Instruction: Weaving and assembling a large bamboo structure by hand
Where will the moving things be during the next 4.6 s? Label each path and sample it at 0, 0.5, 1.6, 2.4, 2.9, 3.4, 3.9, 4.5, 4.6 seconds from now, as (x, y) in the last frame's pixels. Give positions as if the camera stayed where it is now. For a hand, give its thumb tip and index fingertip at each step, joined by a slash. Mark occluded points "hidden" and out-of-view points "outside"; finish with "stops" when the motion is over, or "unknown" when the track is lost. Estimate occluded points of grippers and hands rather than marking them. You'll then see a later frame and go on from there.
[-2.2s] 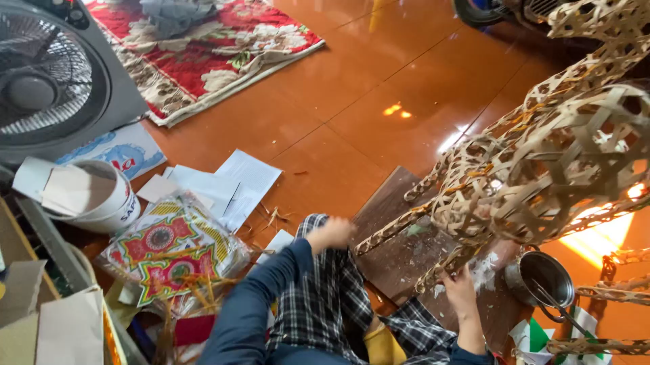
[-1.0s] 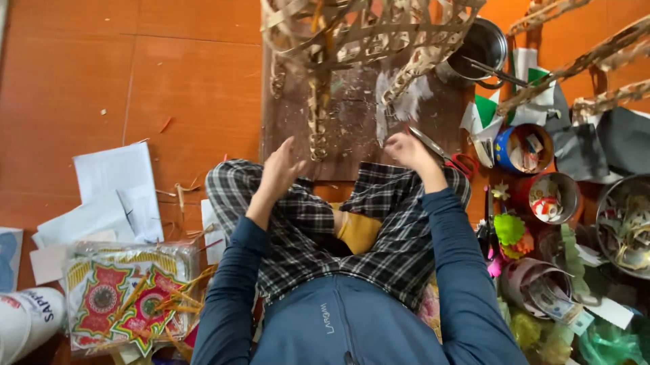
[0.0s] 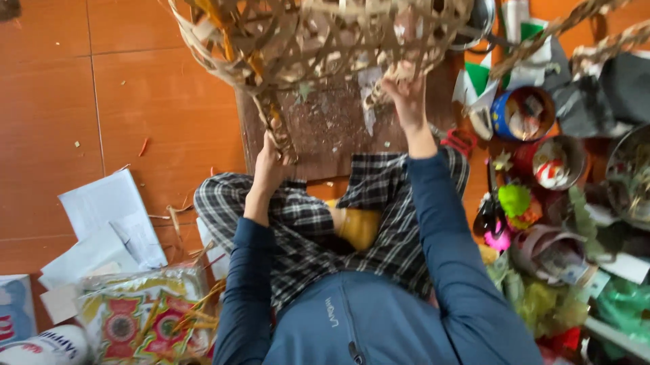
woven bamboo animal frame: (320, 41) (334, 41) (334, 44) (329, 47) (332, 46) (355, 32) stops
left hand: (267, 132)/(285, 127) (296, 140)/(282, 109) (292, 150)/(278, 121) (298, 146)/(286, 120) (299, 153)/(292, 134) (266, 166)/(259, 153) (188, 260)/(194, 267) (224, 248)/(225, 247) (224, 251)/(223, 249)
right hand: (381, 81)/(395, 60) (393, 70)/(406, 83) (399, 82)/(417, 62) (384, 114)/(411, 83) (375, 104)/(407, 87) (403, 109)/(417, 88) (360, 133)/(359, 124) (350, 136)/(347, 127) (347, 136)/(345, 126)

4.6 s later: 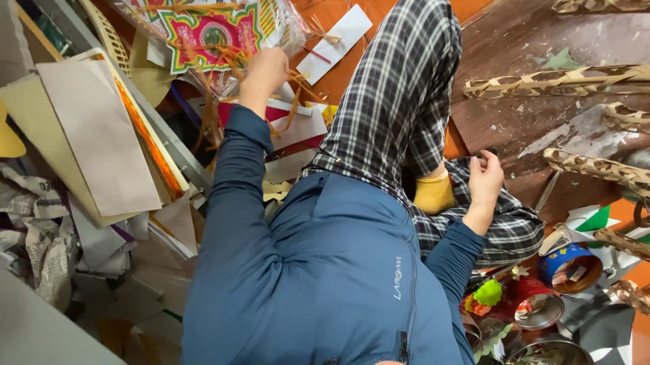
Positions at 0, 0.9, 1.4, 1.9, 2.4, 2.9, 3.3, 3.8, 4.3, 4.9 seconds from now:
woven bamboo animal frame: (587, 101) (587, 101) (587, 101) outside outside outside outside outside outside outside
thin orange tie strip: (295, 89) (418, 169) outside outside outside outside outside outside outside outside
left hand: (285, 75)/(285, 72) (468, 144)/(483, 136) outside outside outside outside outside outside outside/(646, 123) outside
right hand: (474, 158)/(481, 151) (459, 148)/(484, 118) (649, 174)/(636, 179) (649, 179)/(635, 185) outside/(642, 185) outside outside outside (646, 164)/(645, 166) outside

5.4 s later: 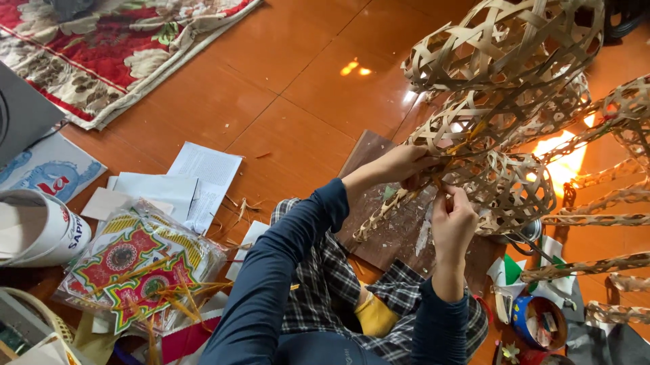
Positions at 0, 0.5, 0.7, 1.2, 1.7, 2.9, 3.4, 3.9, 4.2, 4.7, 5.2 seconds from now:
woven bamboo animal frame: (498, 122) (491, 135) (489, 133) (487, 133) (488, 132) (488, 133) (490, 128) (492, 125) (488, 126) (477, 125) (469, 128)
thin orange tie strip: (443, 188) (440, 192) (438, 191) (437, 191) (436, 189) (431, 194) (414, 207) (397, 268) (392, 263) stops
left hand: (440, 163)/(427, 169) (434, 161)/(423, 167) (435, 157)/(425, 163) (436, 156)/(426, 162) (437, 157)/(428, 162) (434, 157)/(424, 162) (435, 159)/(423, 163) (433, 157)/(437, 160) (432, 155)/(433, 161) (415, 154)/(423, 135) (314, 219)/(315, 219)
right hand: (444, 192)/(441, 188) (440, 192)/(438, 192) (441, 193)/(438, 194) (441, 194)/(439, 194) (440, 195)/(437, 194) (435, 197)/(432, 200) (416, 215)/(415, 216) (401, 272)/(400, 273) (396, 267)/(397, 269) (393, 265)/(395, 265) (391, 265)/(390, 267)

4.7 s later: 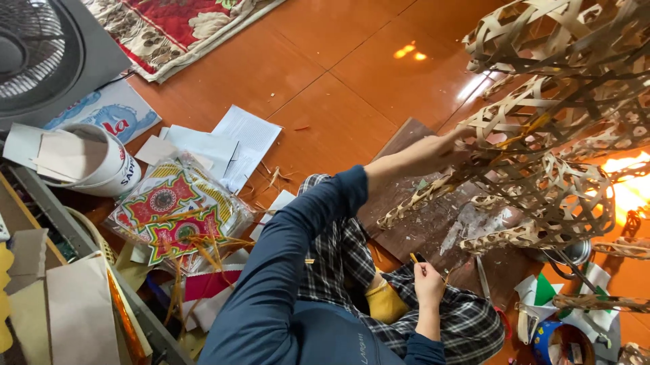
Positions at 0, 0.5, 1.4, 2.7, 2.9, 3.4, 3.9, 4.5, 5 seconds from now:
left hand: (465, 152)/(478, 133) (346, 202)/(346, 202) stops

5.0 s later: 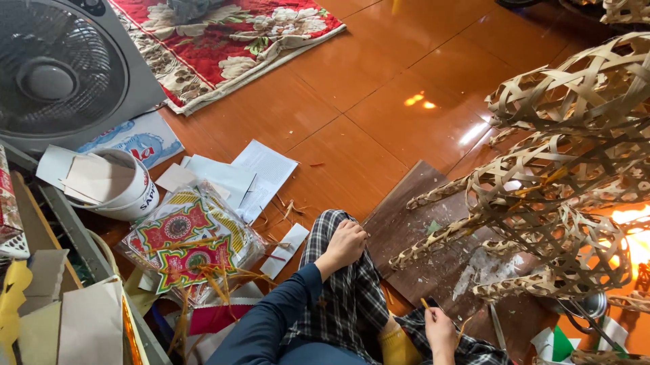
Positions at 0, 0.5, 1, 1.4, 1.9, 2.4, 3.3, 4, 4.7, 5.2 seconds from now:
woven bamboo animal frame: (554, 180) (554, 180) (554, 180) (554, 180) (554, 180) (554, 180) (554, 180) (554, 180) (563, 234) (559, 232)
thin orange tie strip: (426, 304) (425, 305) (426, 306) (427, 307) (426, 308) (427, 306) (414, 296) (476, 253) (510, 240) (506, 250)
left hand: (364, 238)/(364, 240) (365, 238)/(364, 240) (366, 239)/(363, 243) (368, 240)/(367, 242) (368, 240)/(366, 242) (368, 239)/(365, 242) (397, 283)/(402, 275) (458, 227)/(468, 215) (504, 228)/(486, 233) (508, 227)/(485, 224)
right hand: (427, 310)/(428, 310) (428, 311)/(428, 312) (427, 311)/(429, 310) (427, 313)/(429, 312) (428, 315)/(428, 317) (429, 313)/(430, 316) (410, 299)/(415, 290) (484, 266)/(479, 272) (508, 250)/(506, 255) (504, 244)/(503, 250)

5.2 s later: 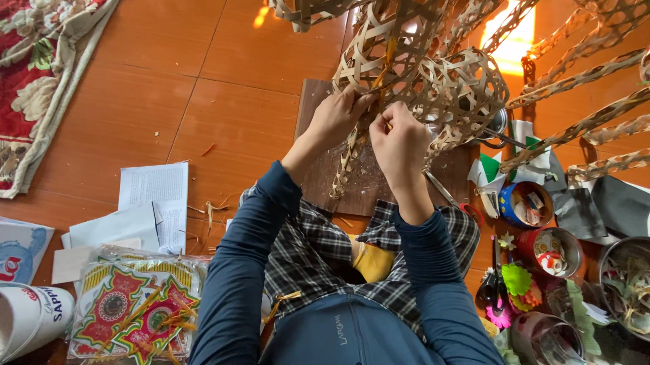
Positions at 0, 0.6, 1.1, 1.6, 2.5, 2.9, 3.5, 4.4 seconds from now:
woven bamboo animal frame: (418, 73) (421, 68) (420, 69) (416, 40) (415, 32) (408, 38) stops
thin orange tie strip: (386, 120) (386, 105) (382, 107) (381, 114) (380, 107) (379, 105) (387, 111) (382, 110)
left hand: (376, 97)/(360, 105) (381, 97)/(363, 108) (380, 100)/(362, 108) (376, 102)/(366, 111) (377, 100)/(377, 103) (373, 103)/(376, 104) (377, 102)/(377, 107) (377, 103)/(378, 100)
right hand: (382, 115)/(383, 123) (382, 120)/(386, 125) (382, 116)/(382, 113) (374, 112)/(379, 112) (376, 112)/(378, 109) (378, 108)/(379, 113) (380, 106)/(387, 109) (373, 118)/(378, 113)

